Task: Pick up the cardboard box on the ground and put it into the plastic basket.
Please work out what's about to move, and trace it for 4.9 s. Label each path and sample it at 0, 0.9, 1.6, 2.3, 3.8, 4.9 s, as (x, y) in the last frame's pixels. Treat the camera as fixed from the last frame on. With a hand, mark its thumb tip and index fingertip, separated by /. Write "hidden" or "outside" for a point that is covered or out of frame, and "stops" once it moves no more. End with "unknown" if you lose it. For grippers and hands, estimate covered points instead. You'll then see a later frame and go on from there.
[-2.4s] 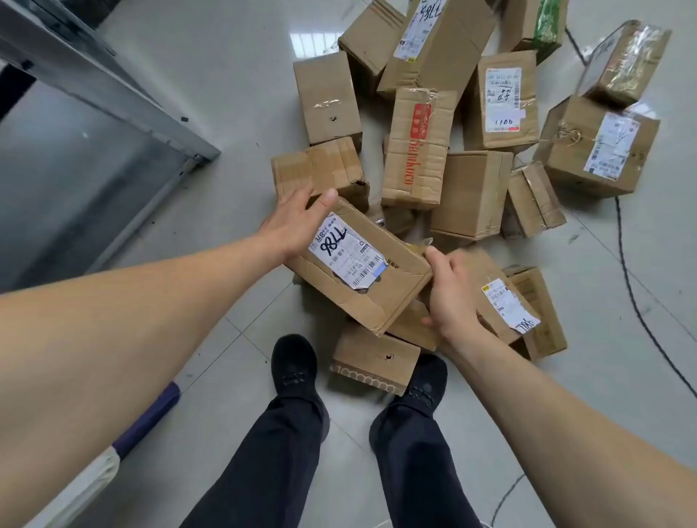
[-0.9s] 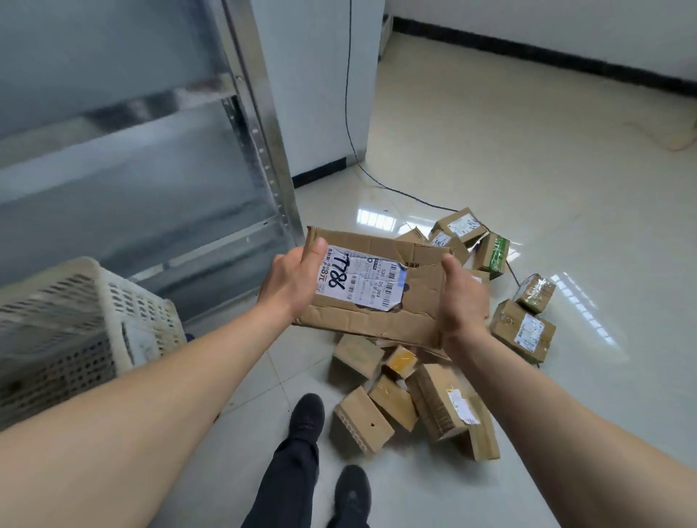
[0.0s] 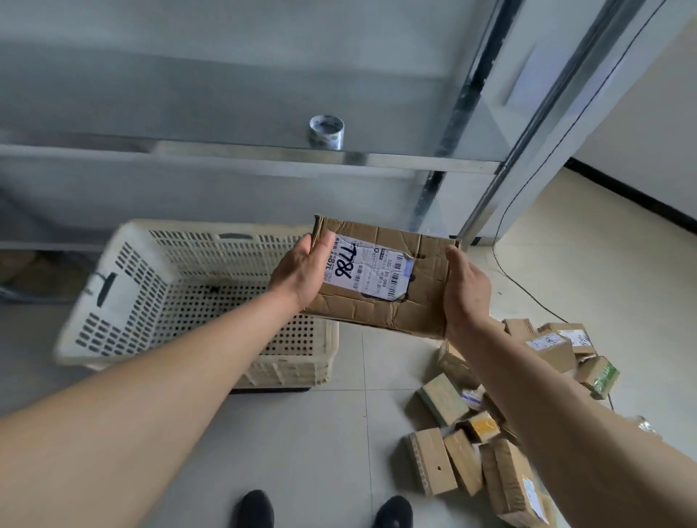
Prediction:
creased cardboard box with blue-cornered 7786 label: (380, 278) (202, 245) (194, 277) (196, 284) (187, 285) (187, 285)
left hand: (331, 226)/(327, 236) (131, 200)/(130, 210) (151, 262)/(151, 268) (171, 283)/(171, 280) (173, 210)/(168, 220) (440, 282)/(429, 297)
right hand: (449, 249)/(431, 263) (241, 204)/(237, 226) (210, 253)/(214, 263) (193, 271)/(214, 273) (201, 204)/(229, 204) (527, 320)/(512, 321)

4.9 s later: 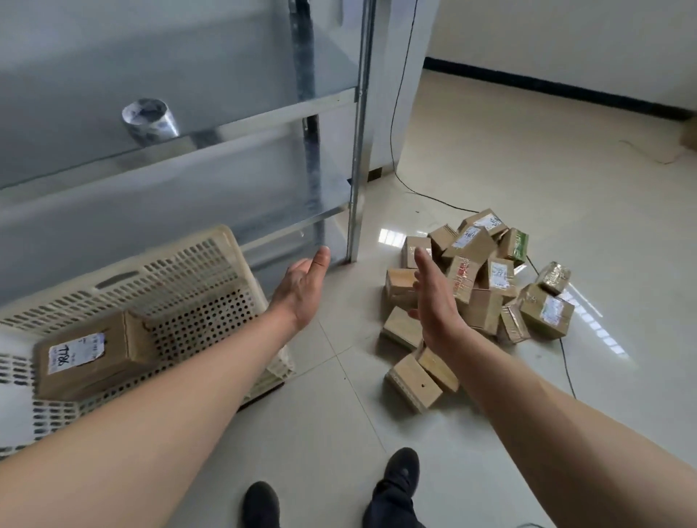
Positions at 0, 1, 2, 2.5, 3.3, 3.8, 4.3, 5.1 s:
cardboard box with red-lettered tape: (461, 279) (461, 279) (461, 279) (464, 278) (459, 296) (459, 296) (461, 300) (471, 286)
left hand: (324, 241)/(329, 257) (490, 186)/(478, 205) (472, 241)/(469, 254) (462, 258)/(467, 267) (456, 290)/(455, 287) (459, 284)/(456, 290) (465, 296)/(459, 292) (456, 266)/(458, 274)
right hand: (416, 242)/(411, 245) (568, 205)/(550, 208) (497, 255)/(489, 258) (479, 262)/(470, 274) (474, 295)/(472, 293) (475, 292)/(471, 300) (477, 311)/(471, 311) (489, 287)/(482, 292)

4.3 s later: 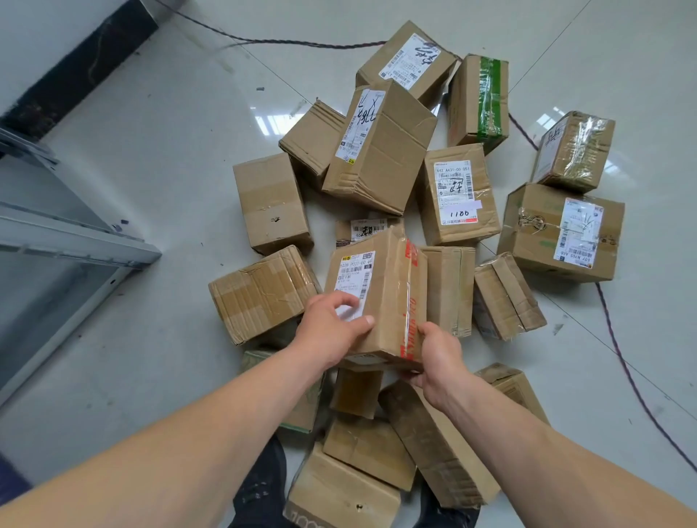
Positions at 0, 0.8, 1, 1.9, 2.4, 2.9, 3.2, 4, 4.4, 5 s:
cardboard box with red-lettered tape: (376, 299) (371, 303) (342, 289) hidden hidden hidden hidden hidden outside outside
left hand: (372, 314)/(359, 301) (296, 281)/(314, 302) (207, 256)/(252, 303) unknown
right hand: (416, 326)/(402, 330) (418, 318)/(410, 305) (419, 289)/(411, 289) unknown

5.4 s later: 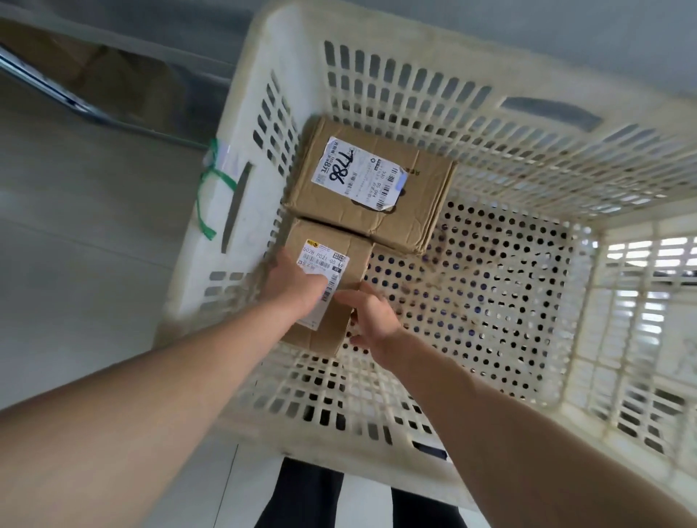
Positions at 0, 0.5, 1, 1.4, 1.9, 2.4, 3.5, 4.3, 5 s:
left hand: (325, 283)/(293, 254) (323, 288)/(299, 265) (451, 301)/(415, 282) unknown
right hand: (338, 300)/(337, 290) (334, 301)/(341, 276) (540, 298)/(516, 275) unknown

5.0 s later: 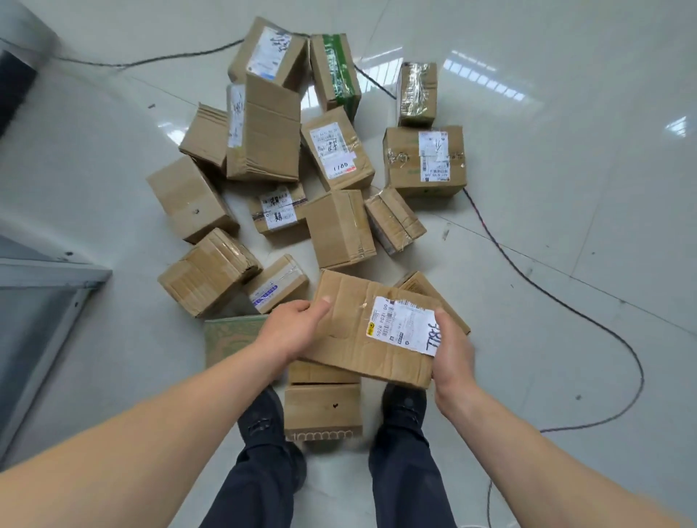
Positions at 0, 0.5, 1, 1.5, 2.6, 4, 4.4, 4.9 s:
cardboard box with yellow-cornered 7786 label: (372, 328) (180, 332) hidden hidden hidden outside outside outside
left hand: (329, 292)/(320, 300) outside unknown
right hand: (432, 311)/(411, 322) (333, 209)/(289, 255) unknown

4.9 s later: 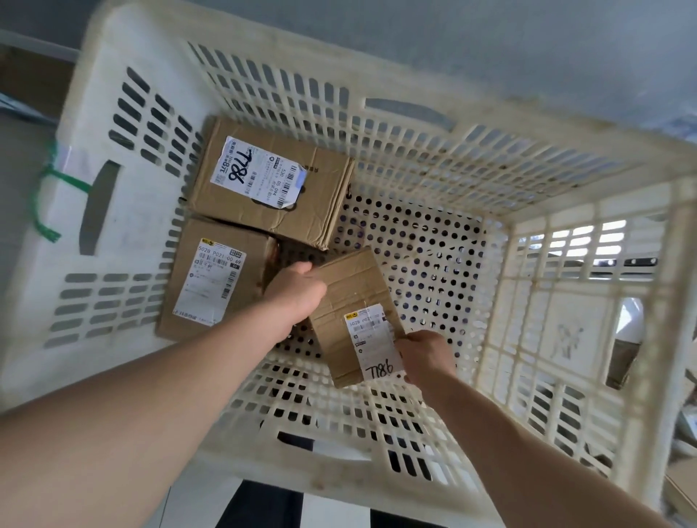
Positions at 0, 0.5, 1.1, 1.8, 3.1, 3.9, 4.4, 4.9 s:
cardboard box with yellow-cornered 7786 label: (355, 317) (349, 319) (328, 313) (301, 309) (308, 287) (308, 287) hidden hidden
left hand: (318, 287)/(309, 261) (334, 291)/(323, 264) (316, 279)/(301, 238) (288, 292)/(280, 262) outside unknown
right hand: (402, 341)/(396, 354) (379, 345)/(375, 332) (353, 338)/(354, 317) (324, 327)/(351, 295) unknown

